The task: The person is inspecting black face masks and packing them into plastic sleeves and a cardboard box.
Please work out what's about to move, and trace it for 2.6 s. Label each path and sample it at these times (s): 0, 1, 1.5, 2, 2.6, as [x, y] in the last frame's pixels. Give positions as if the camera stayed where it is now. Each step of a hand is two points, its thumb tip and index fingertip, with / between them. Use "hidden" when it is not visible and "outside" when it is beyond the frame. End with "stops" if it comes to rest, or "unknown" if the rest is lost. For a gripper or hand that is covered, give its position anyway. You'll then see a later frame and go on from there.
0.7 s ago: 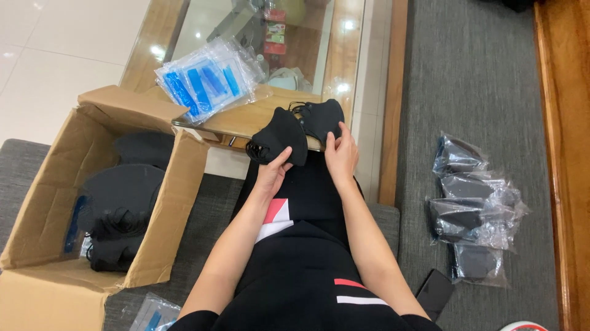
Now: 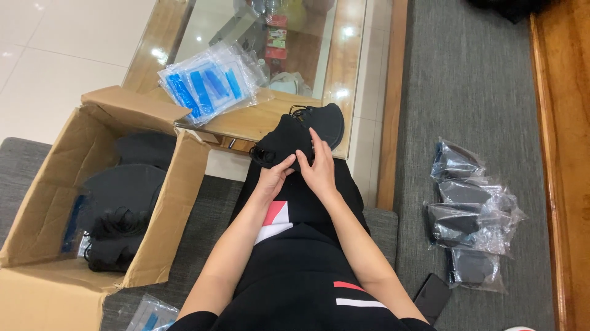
stack of black face masks: [281, 143] [279, 151] [270, 149] [273, 149] [273, 141]
black face mask: hidden hidden [288, 132] [290, 129] [323, 121]
right hand: [298, 152]/[311, 129] [297, 144]/[297, 140] [295, 154]/[293, 150] [303, 148]/[300, 144] [333, 138]/[334, 137]

